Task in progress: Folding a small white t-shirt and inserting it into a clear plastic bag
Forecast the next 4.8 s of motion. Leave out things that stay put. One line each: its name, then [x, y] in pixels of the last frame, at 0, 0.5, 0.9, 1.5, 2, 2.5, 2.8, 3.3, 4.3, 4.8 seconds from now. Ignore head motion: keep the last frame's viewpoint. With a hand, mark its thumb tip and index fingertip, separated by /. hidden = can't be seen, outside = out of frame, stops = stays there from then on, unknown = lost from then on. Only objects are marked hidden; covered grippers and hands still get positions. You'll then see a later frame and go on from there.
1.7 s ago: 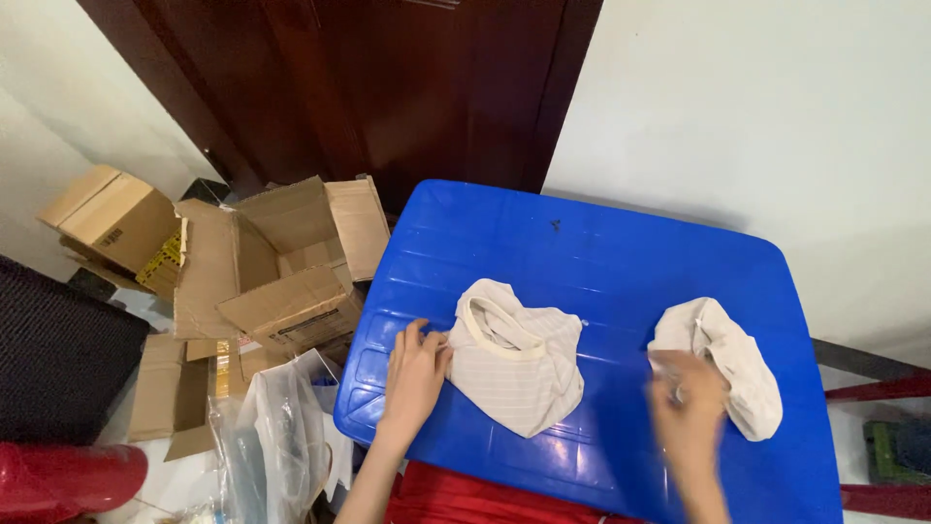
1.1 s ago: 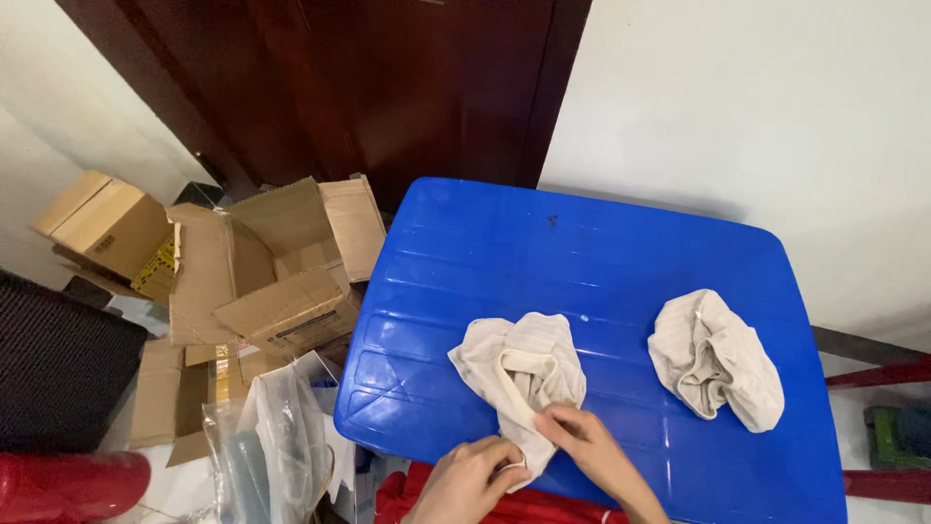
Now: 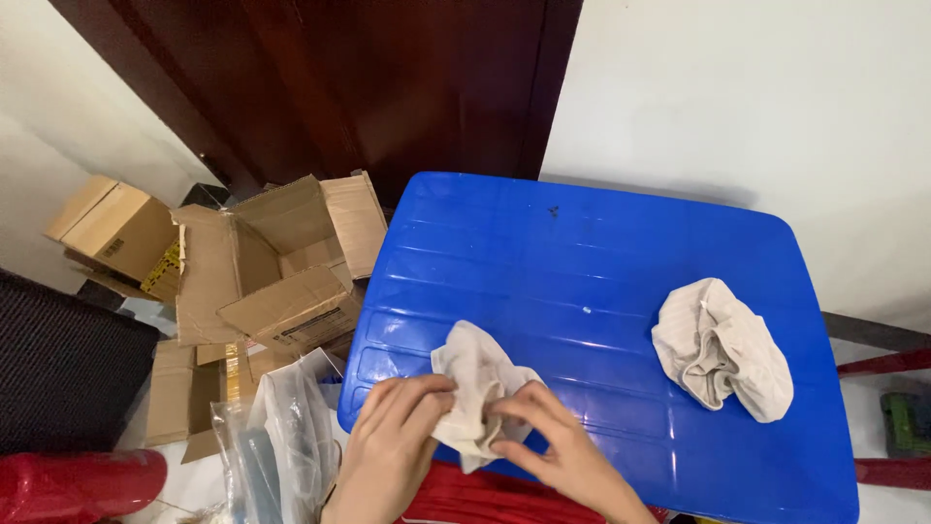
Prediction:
small white striped t-shirt: [480, 390] [515, 413] [595, 468] [532, 308] [542, 303] [542, 302] [542, 302] [540, 299] [531, 306] [500, 280]
left hand: [438, 410]/[452, 402] [377, 382]/[376, 374] [410, 452]/[364, 383] [429, 245]/[415, 232] [446, 236]/[436, 232] [482, 386]/[473, 375] [493, 393]/[478, 378] [457, 386]/[465, 371] [408, 350]/[415, 343] [368, 171]/[381, 167]
right hand: [492, 447]/[489, 414] [628, 429]/[654, 412] [778, 391]/[813, 347] [599, 261]/[619, 244] [634, 258]/[643, 241] [583, 397]/[588, 370] [595, 381]/[593, 366] [606, 379]/[600, 352] [671, 379]/[671, 361] [704, 205]/[697, 192]

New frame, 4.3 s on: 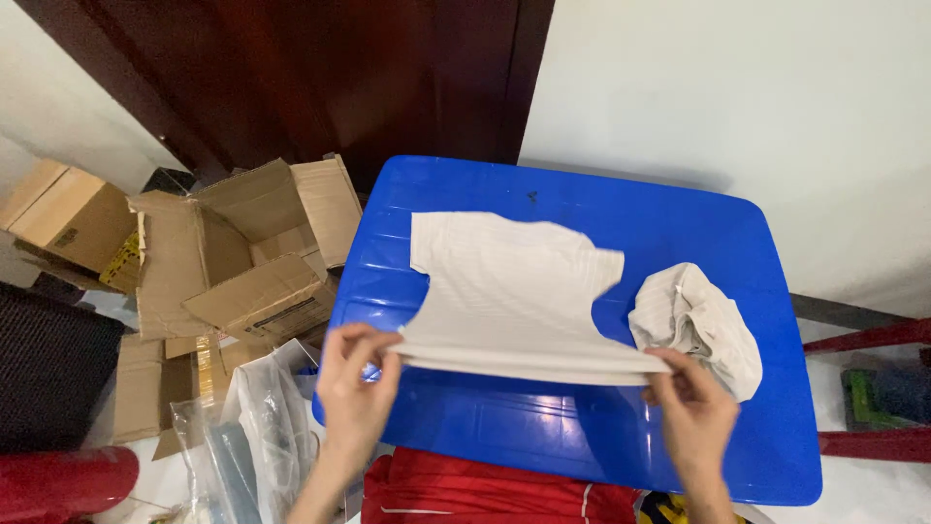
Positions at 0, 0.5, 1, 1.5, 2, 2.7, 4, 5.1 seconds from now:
small white striped t-shirt: [515, 298] [484, 274] [484, 205] [475, 303] [478, 304] [480, 306] stops
left hand: [390, 346]/[397, 339] [342, 162]/[356, 157] [375, 259]/[374, 250] [394, 404]/[390, 399] [540, 266]/[539, 249] [538, 238]/[531, 212] [445, 217]/[422, 183] [476, 262]/[460, 228]
right hand: [653, 369]/[653, 351] [690, 197]/[683, 183] [642, 257]/[638, 243] [573, 405]/[569, 382] [567, 220]/[577, 224] [564, 229]/[569, 207] [499, 236]/[507, 212] [492, 260]/[505, 232]

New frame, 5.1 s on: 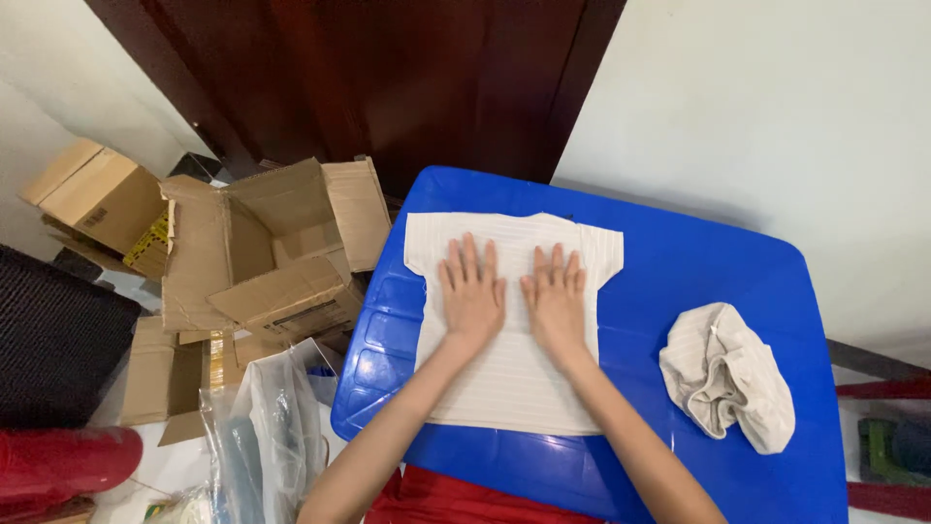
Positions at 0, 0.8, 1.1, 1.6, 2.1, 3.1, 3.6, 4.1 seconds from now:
left hand: [504, 279]/[490, 243] [490, 374]/[473, 330] [493, 384]/[477, 338] [488, 264]/[467, 234] [480, 224]/[477, 208] [478, 215]/[485, 208] [475, 224]/[481, 204] [469, 212]/[465, 204]
right hand: [522, 279]/[536, 251] [552, 372]/[574, 333] [538, 386]/[563, 344] [539, 269]/[561, 247] [519, 245]/[531, 219] stops

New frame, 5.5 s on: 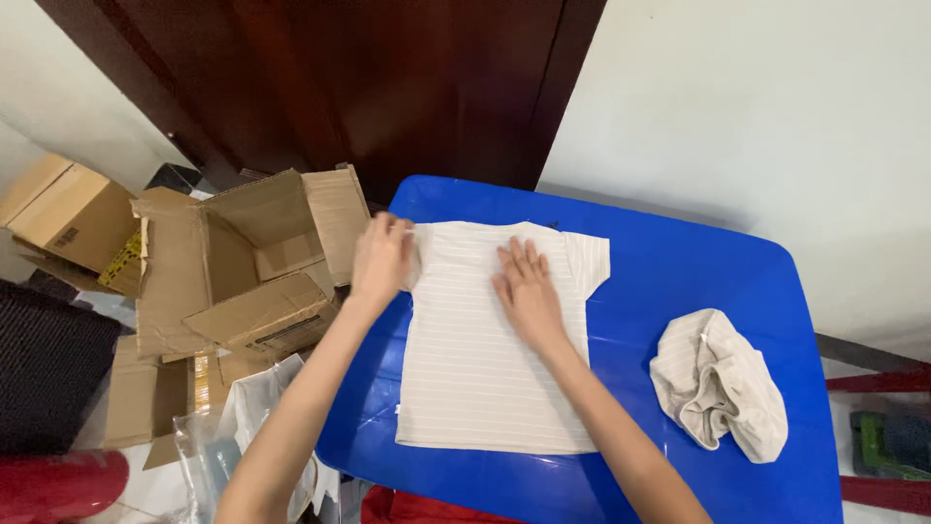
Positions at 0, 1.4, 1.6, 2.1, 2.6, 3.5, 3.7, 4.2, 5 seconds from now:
left hand: [414, 242]/[413, 233] [487, 386]/[469, 340] [467, 387]/[440, 342] [593, 448]/[597, 438] [595, 451]/[604, 436] [543, 451]/[561, 432] [548, 433]/[551, 422] [550, 448]/[558, 439] [544, 437]/[545, 435]
right hand: [492, 280]/[496, 252] [522, 390]/[539, 346] [554, 394]/[572, 349] [591, 257]/[614, 276] [597, 257]/[622, 243] [505, 255]/[511, 225] [521, 245]/[523, 231] [514, 272]/[527, 241] [523, 347]/[540, 310]

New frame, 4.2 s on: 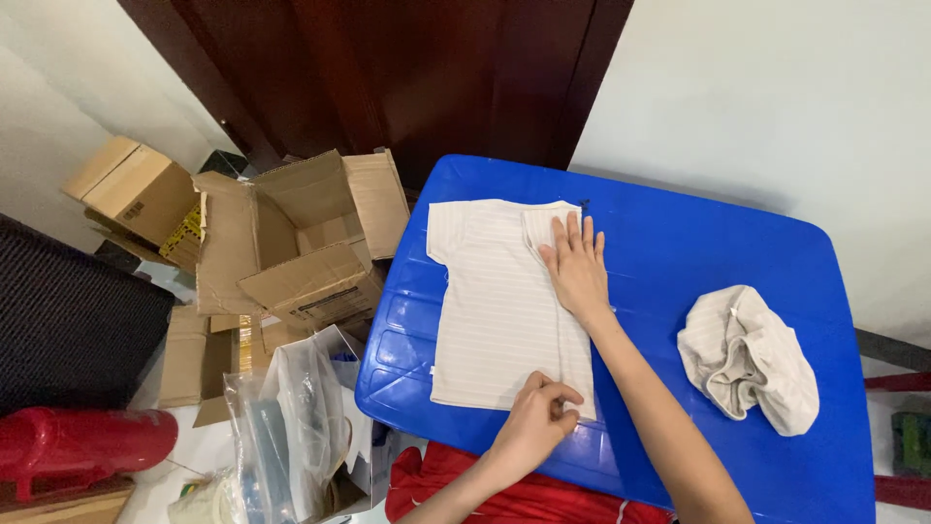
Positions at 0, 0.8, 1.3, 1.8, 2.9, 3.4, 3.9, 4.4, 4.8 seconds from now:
small white striped t-shirt: [511, 307] [511, 306] [511, 312] [511, 312] [525, 316] [526, 313] stops
left hand: [574, 413]/[582, 404] [568, 402]/[569, 400] [571, 402]/[563, 385] [568, 398]/[562, 381] [478, 409]/[486, 394] [475, 408]/[485, 394] [477, 408]/[488, 396] [485, 402]/[482, 384] [501, 312]/[481, 279]
right hand: [542, 246]/[556, 217] [549, 318]/[567, 283] [538, 275]/[554, 240] [532, 248]/[550, 221] [507, 248]/[528, 216] [504, 218]/[514, 194] [481, 209]/[490, 205] [491, 225]/[492, 207] [496, 266]/[491, 243]

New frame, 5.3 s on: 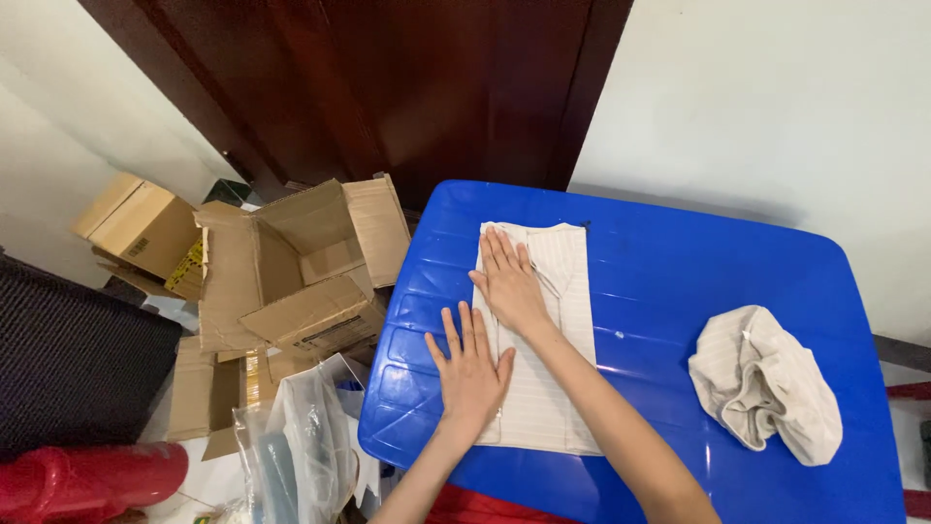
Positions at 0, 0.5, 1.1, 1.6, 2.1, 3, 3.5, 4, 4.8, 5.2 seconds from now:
small white striped t-shirt: [537, 338] [537, 338] [537, 338] [537, 338] [537, 338] [537, 338] [537, 338] [537, 338] [531, 342] [531, 361]
left hand: [513, 350]/[476, 312] [504, 308]/[486, 269] [518, 274]/[507, 241] [519, 273]/[508, 240] [583, 323]/[587, 285] [597, 329]/[589, 285] [606, 297]/[596, 255] [508, 380]/[520, 354] [466, 453]/[481, 435] [473, 465]/[482, 457]
right hand: [469, 273]/[481, 236] [522, 262]/[531, 228] [535, 273]/[550, 240] [537, 374]/[552, 327] [549, 462]/[563, 407] [561, 488]/[559, 445] [565, 482]/[558, 444] [602, 482]/[589, 453] [597, 468]/[579, 449] [598, 475]/[589, 466]

